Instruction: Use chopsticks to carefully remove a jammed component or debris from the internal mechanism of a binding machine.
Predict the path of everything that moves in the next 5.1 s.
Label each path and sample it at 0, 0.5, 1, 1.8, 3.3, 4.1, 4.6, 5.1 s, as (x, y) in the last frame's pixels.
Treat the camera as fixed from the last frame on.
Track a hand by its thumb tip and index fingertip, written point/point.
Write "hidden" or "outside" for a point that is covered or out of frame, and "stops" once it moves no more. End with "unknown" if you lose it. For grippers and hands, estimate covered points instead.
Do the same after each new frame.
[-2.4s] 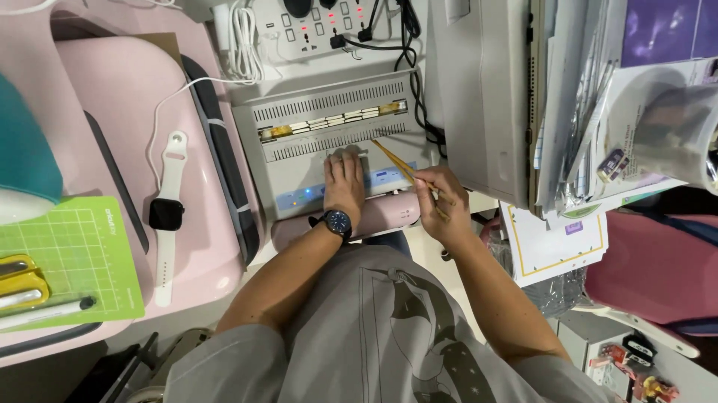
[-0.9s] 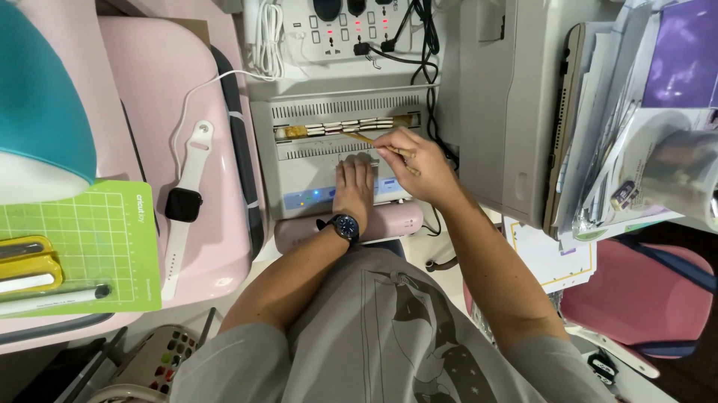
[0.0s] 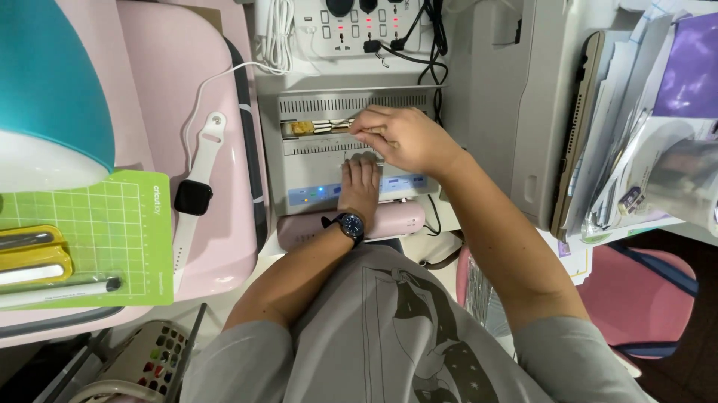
pair of wooden chopsticks: (357, 133) (402, 129) (416, 136) (416, 136) (414, 139) (414, 139) (416, 138) (419, 142)
right hand: (354, 135)/(354, 135) (400, 132)/(393, 131) (413, 138)/(408, 136) (416, 138)/(412, 136) (415, 140)/(410, 141) (415, 142)/(410, 140) (414, 137)/(411, 138) (418, 143)/(416, 143)

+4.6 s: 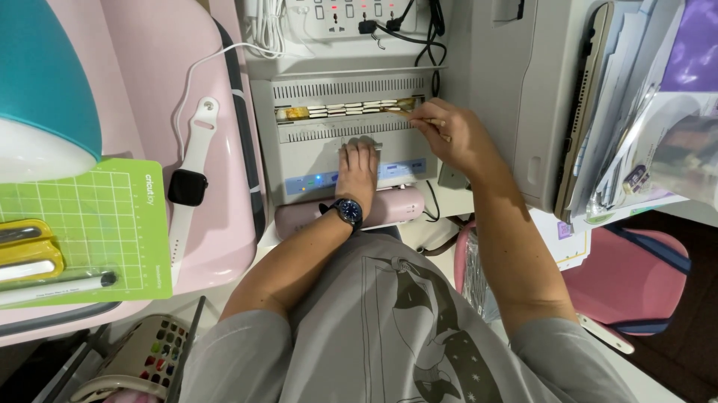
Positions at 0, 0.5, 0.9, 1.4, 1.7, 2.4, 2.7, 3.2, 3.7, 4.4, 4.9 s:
pair of wooden chopsticks: (417, 120) (421, 124) (430, 132) (447, 173) (450, 203) (535, 276) (563, 313) (596, 380) outside outside outside
miniature white book with black band: hidden hidden (394, 112) (394, 140) (392, 162) (421, 188) (475, 267) outside outside outside outside
left hand: (370, 164)/(370, 145) (370, 166)/(371, 146) (369, 163)/(370, 144) (376, 160)/(364, 126) (383, 165)/(384, 154) (419, 188)/(430, 178) (469, 267)/(490, 250) outside outside outside outside
right hand: (415, 119)/(412, 120) (420, 125)/(417, 125) (427, 135)/(423, 134) (449, 178)/(444, 180) (452, 212)/(447, 213) (543, 295)/(533, 294) (571, 333)/(559, 327) outside/(594, 397) outside outside outside

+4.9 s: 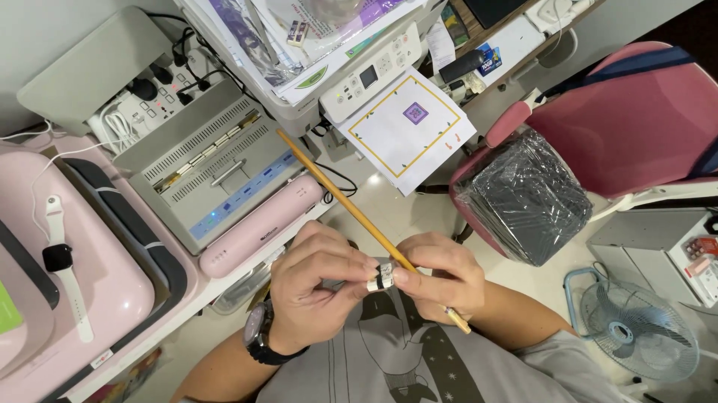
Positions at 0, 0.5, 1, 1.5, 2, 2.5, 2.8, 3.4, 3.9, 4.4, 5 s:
pair of wooden chopsticks: (376, 233) (427, 217) (366, 207) (360, 210) (367, 206) (367, 201) (365, 197) (359, 192) (355, 195) (362, 192) (357, 181)
miniature white book with black band: (380, 276) (353, 266) (366, 265) (366, 267) (371, 268) (370, 261) (362, 248) (368, 249) (366, 253) (353, 245) (344, 251)
left hand: (377, 284)/(371, 273) (347, 267)/(340, 268) (358, 268)/(355, 273) (354, 263)/(356, 276) (361, 262)/(341, 284) (364, 256)/(351, 247) (356, 247)/(337, 227) (355, 236)/(352, 228) (348, 237)/(355, 234) (355, 249)/(315, 209) (346, 262)/(324, 219)
right hand: (409, 271)/(397, 273) (449, 248)/(428, 249) (371, 282)/(374, 248) (371, 269)/(375, 251) (375, 274)/(378, 252) (377, 266)/(379, 246) (373, 256)/(373, 238) (375, 249)/(372, 237) (371, 253)/(370, 241) (374, 257)/(376, 237) (366, 257)/(367, 234)

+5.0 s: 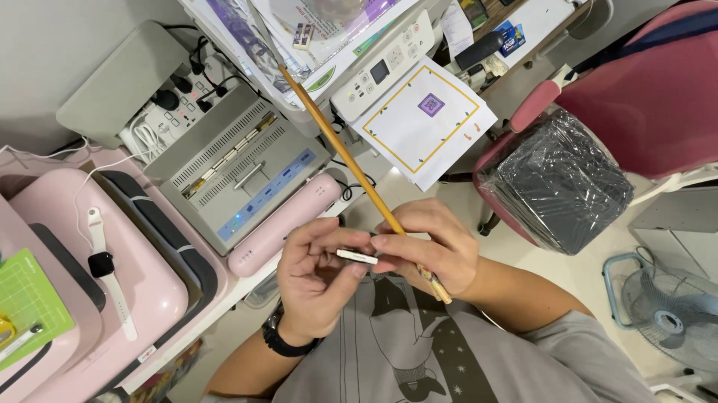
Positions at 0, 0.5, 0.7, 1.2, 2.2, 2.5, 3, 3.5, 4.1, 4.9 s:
pair of wooden chopsticks: (366, 186) (358, 188) (357, 190) (356, 201) (340, 236) (335, 241) (325, 253) (331, 251) (411, 239) (383, 232)
miniature white book with black band: (357, 256) (345, 258) (346, 257) (357, 267) (361, 294) (353, 298) (346, 315) (351, 317) (338, 296) (382, 281)
left hand: (360, 266)/(335, 224) (348, 274)/(344, 209) (348, 274)/(345, 207) (358, 278)/(351, 252) (360, 302)/(361, 270) (352, 304)/(353, 273) (345, 322)/(345, 287) (350, 317)/(347, 286) (339, 305)/(324, 278) (380, 284)/(377, 273)
right hand: (378, 262)/(378, 240) (372, 273)/(375, 242) (369, 270)/(372, 250) (370, 275)/(368, 261) (367, 305)/(363, 285) (361, 310)/(357, 291) (352, 323)/(348, 304) (357, 323)/(353, 310) (437, 340)/(436, 315) (392, 290)/(395, 275)

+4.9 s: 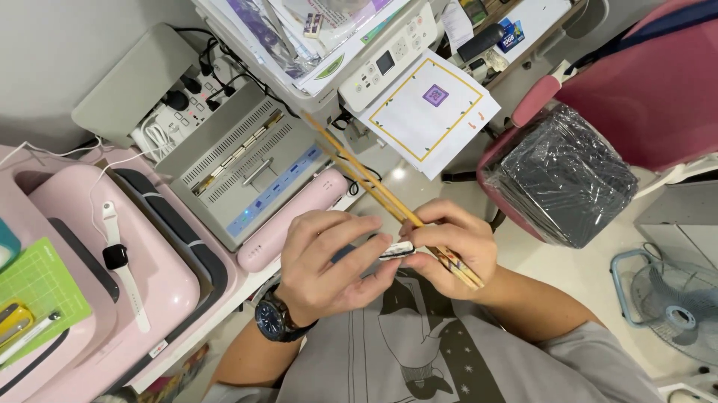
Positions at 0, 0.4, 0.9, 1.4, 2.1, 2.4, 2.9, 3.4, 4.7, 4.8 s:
pair of wooden chopsticks: (395, 204) (394, 211) (393, 217) (375, 233) (365, 250) (366, 247) (393, 225) (415, 202) (375, 212) (375, 209)
miniature white book with black band: (396, 250) (411, 245) (416, 247) (432, 260) (426, 268) (425, 265) (423, 260) (418, 265) (386, 280) (383, 277)
left hand: (394, 252)/(391, 240) (401, 307)/(347, 280) (307, 301)/(291, 278) (431, 290)/(405, 267) (434, 286)/(416, 262) (427, 285)/(413, 264) (421, 271)/(394, 238) (414, 264)/(405, 241) (382, 277)/(383, 272) (379, 274)/(382, 268)
right hand: (405, 259)/(408, 247) (427, 247)/(421, 241) (432, 250)/(420, 245) (440, 257)/(420, 255) (433, 262)/(411, 266) (433, 259)/(413, 261) (438, 260)/(422, 254) (430, 280)/(427, 255) (390, 283)/(390, 268) (390, 277)/(388, 265)

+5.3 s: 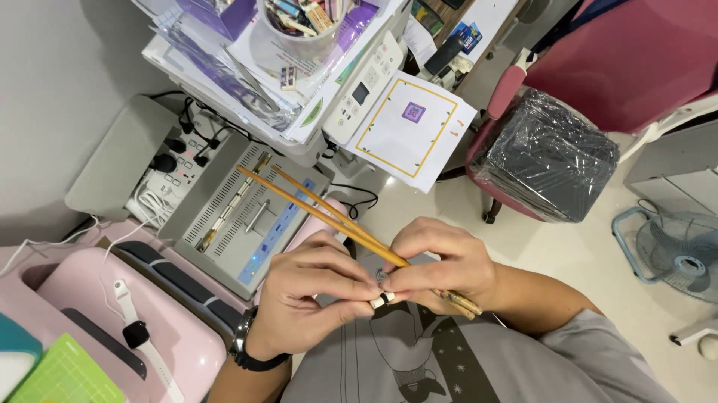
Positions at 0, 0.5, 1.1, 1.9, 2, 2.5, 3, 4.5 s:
pair of wooden chopsticks: (360, 235) (334, 234) (308, 243) (301, 235) (300, 235) (299, 233) (465, 163) (659, 73)
miniature white book with black band: (381, 299) (363, 298) (343, 299) (347, 299) (347, 300) (344, 298) (302, 264) (265, 77)
left hand: (370, 309)/(378, 295) (346, 302)/(350, 293) (327, 308)/(329, 288) (327, 300)/(333, 287) (328, 299)/(332, 288) (329, 293)/(327, 286) (293, 269)/(244, 219) (259, 64)/(245, 47)
right hand: (395, 294)/(384, 284) (367, 290)/(358, 281) (342, 299)/(336, 290) (347, 288)/(340, 280) (346, 291)/(340, 280) (342, 290)/(335, 277) (493, 237)/(478, 227) (656, 134)/(638, 126)

